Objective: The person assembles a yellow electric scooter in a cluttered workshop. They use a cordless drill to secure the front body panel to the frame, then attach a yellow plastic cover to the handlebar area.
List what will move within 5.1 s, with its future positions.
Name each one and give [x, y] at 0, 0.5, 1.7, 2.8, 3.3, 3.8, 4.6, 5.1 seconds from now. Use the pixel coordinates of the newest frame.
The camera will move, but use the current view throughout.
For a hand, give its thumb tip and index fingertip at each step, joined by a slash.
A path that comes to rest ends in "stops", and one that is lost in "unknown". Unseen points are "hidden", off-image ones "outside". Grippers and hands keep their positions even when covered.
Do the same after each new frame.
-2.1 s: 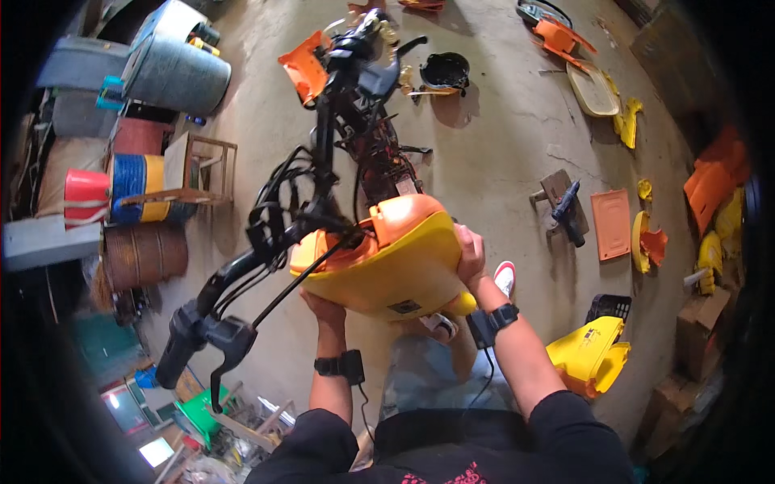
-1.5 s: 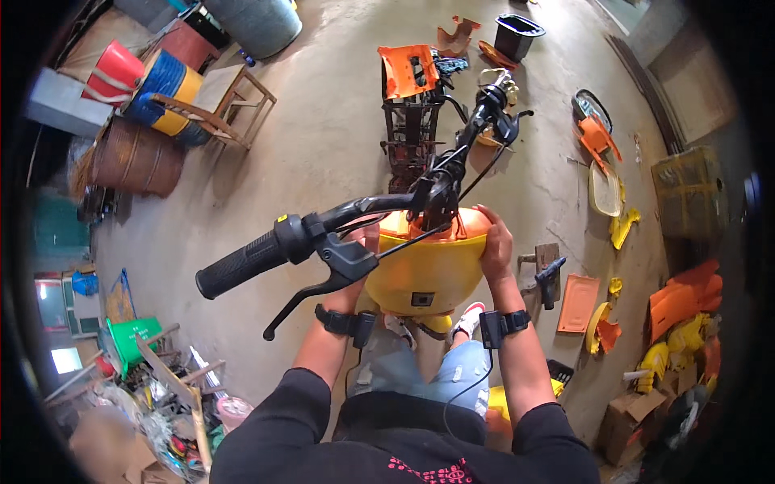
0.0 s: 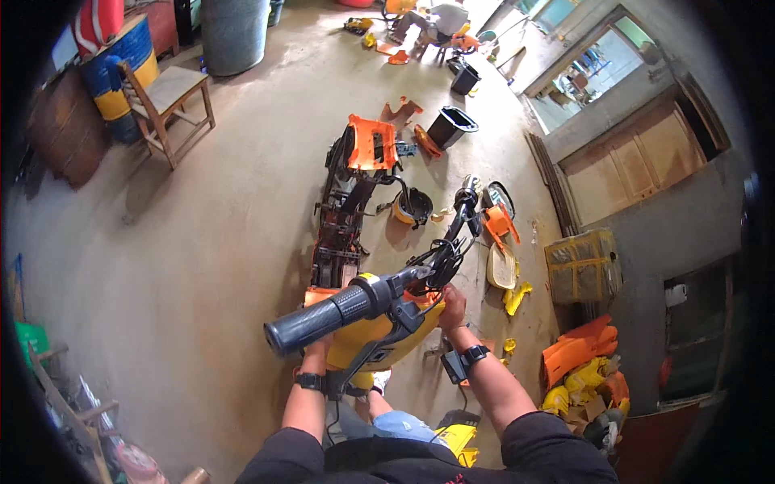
yellow front body panel: [381, 339] [370, 348] [369, 335] [384, 331] [409, 340] [418, 340] [396, 339] [396, 339]
left hand: [333, 311]/[328, 304] [323, 329]/[322, 324] [312, 321]/[315, 320] [336, 348]/[338, 335] [379, 317]/[389, 289] [369, 324]/[367, 288] [364, 432]/[361, 434] [401, 360]/[400, 363]
right hand: [448, 288]/[435, 288] [447, 291]/[434, 288] [445, 289]/[433, 289] [479, 443]/[472, 445] outside [499, 425]/[493, 425] [522, 386]/[517, 390] [532, 246]/[529, 252]

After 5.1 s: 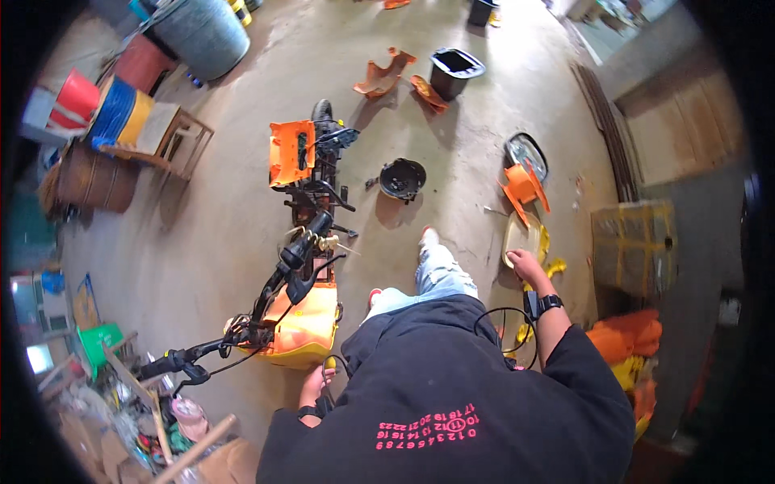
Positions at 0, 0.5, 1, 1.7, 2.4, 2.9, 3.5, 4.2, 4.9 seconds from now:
small metal screws: hidden hidden hidden [401, 186] [408, 185] [410, 179] [413, 187] [411, 186] [420, 186]
left hand: [322, 365]/[329, 365] [405, 315]/[404, 314] [418, 185]/[421, 184] [438, 197]/[437, 202] [406, 192]/[411, 194] [402, 195]/[409, 194] [413, 190]/[418, 190] [411, 190]/[415, 190] [420, 190]/[425, 189]
right hand: [509, 253]/[508, 257] [488, 176]/[488, 181] [433, 183]/[433, 185] [408, 186]/[411, 186] [409, 184]/[411, 187] [411, 178]/[414, 182] [404, 184]/[406, 185] [401, 182]/[402, 179] [408, 195]/[410, 197]

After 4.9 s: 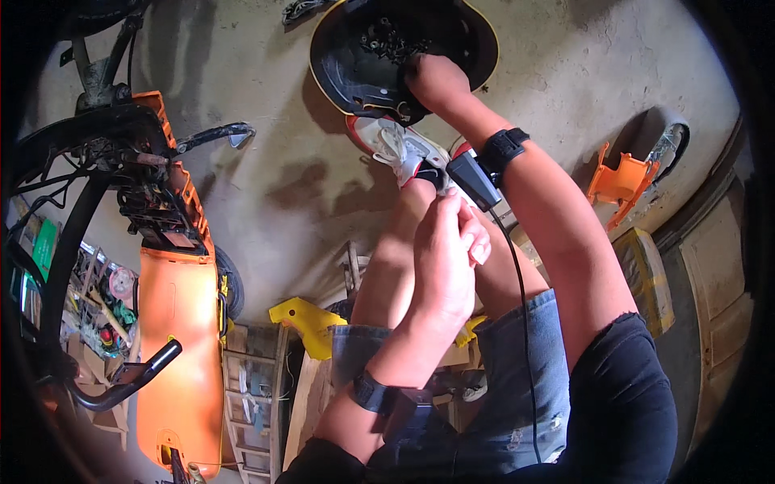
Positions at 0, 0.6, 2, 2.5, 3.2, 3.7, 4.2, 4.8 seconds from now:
small metal screws: [452, 194] [460, 202] [467, 192] [462, 191] [465, 191] [463, 193] [444, 194] outside
left hand: [447, 190]/[463, 214] [458, 201]/[473, 222] [465, 191]/[485, 216] [460, 191]/[480, 213] [462, 189]/[480, 215] [459, 191]/[476, 213] [436, 187]/[475, 210] outside
right hand: [412, 74]/[415, 76] [442, 68]/[439, 60] [431, 47]/[431, 42] [413, 65]/[421, 64] [411, 73]/[420, 80] [442, 65]/[431, 57] [483, 103]/[467, 99] outside

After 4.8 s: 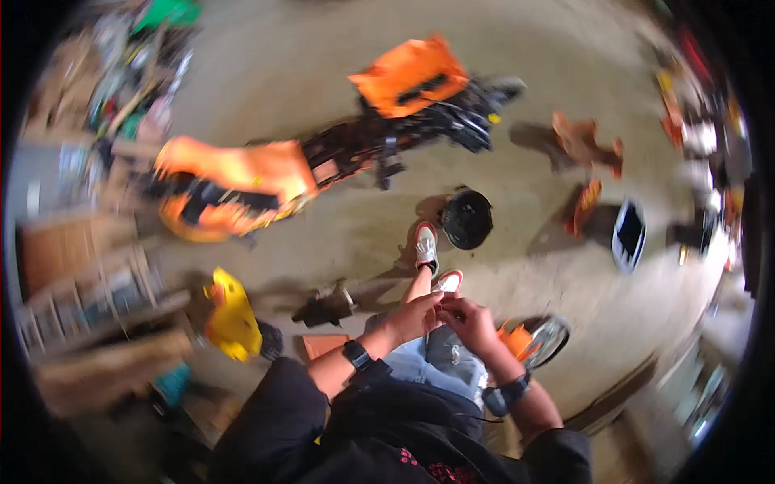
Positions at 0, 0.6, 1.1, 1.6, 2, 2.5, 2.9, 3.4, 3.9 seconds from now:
black cordless drill: [323, 310] [323, 310] [323, 310] [321, 308] [325, 305] [322, 307] [294, 365] [219, 426] [197, 480]
small metal screws: [438, 305] [367, 345] hidden hidden hidden hidden hidden hidden hidden
left hand: [439, 295]/[456, 293] [361, 344]/[372, 348] [324, 384]/[331, 381] [412, 420]/[417, 422] [439, 401]/[447, 396] [420, 398]/[424, 393] [316, 403]/[315, 396] [228, 442]/[217, 425] [189, 483]/[168, 460]
right hand: [448, 314]/[449, 308] [372, 350]/[372, 340] [355, 294]/[361, 285] [312, 307]/[307, 293] [318, 306]/[298, 305] [311, 309]/[295, 295] [268, 363]/[268, 333] [191, 414]/[190, 384] unknown

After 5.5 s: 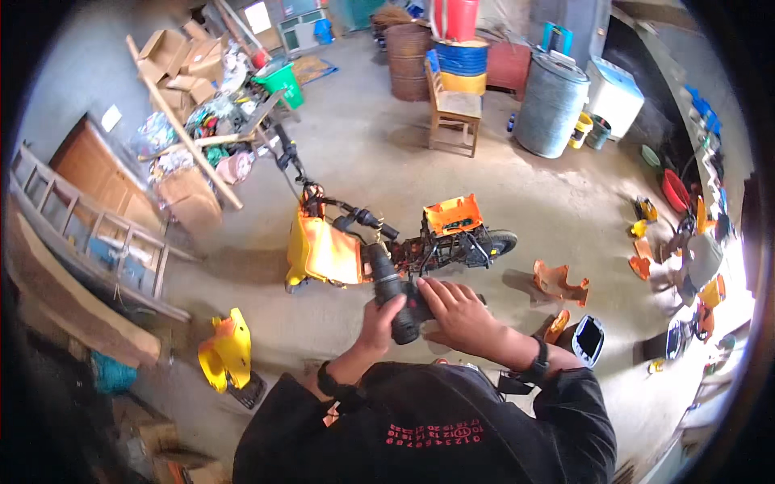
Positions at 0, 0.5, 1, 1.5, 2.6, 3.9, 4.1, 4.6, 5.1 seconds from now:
black cordless drill: [397, 296] [491, 320] [518, 366] [539, 404] [567, 369] [666, 404] [714, 377] [626, 309] [606, 298]
left hand: [397, 300]/[402, 295] [439, 302]/[431, 304] [396, 243]/[390, 230] [379, 244]/[371, 239] [369, 264]/[363, 260] [374, 265]/[367, 259] [370, 269]/[362, 264] [318, 286]/[315, 284] [254, 262]/[257, 256]
right hand: [436, 322]/[432, 275] [495, 339]/[498, 314] [523, 419]/[525, 417] [531, 402]/[532, 403] [559, 384]/[574, 360] [644, 407]/[665, 384] [708, 377]/[712, 361] [612, 338]/[623, 306] [586, 323]/[593, 281]

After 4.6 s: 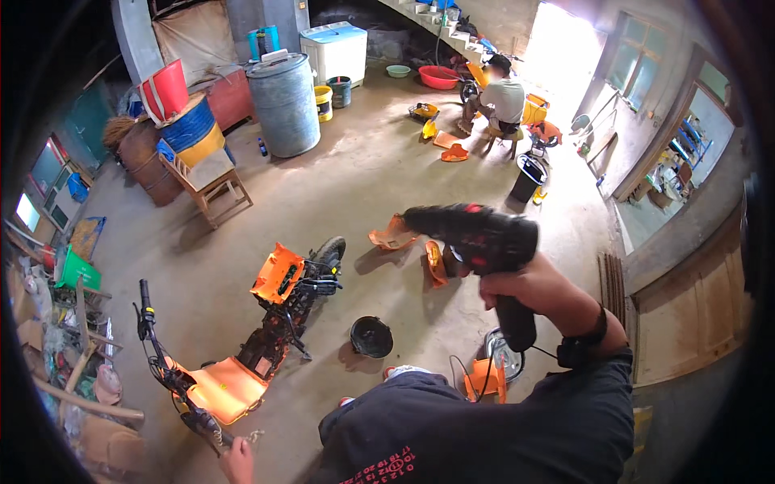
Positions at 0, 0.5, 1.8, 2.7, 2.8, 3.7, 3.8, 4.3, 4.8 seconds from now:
black cordless drill: [487, 252] [459, 260] [424, 105] [284, 291] [304, 307] [225, 318] [234, 331] [319, 313] [348, 331]
left hand: [254, 434]/[251, 433] [201, 460]/[198, 454] [498, 375]/[499, 376] [382, 378]/[382, 386] [349, 395]/[357, 403] [503, 308]/[503, 312] [497, 319]/[498, 318] [357, 401]/[362, 389] [305, 442]/[322, 436]
right hand: [497, 286]/[481, 251] [460, 299]/[433, 259] [350, 29]/[338, 23] [285, 298]/[280, 307] [305, 310]/[299, 318] [221, 325]/[220, 334] [233, 334]/[228, 342] [329, 319]/[306, 320] [366, 337]/[349, 343]

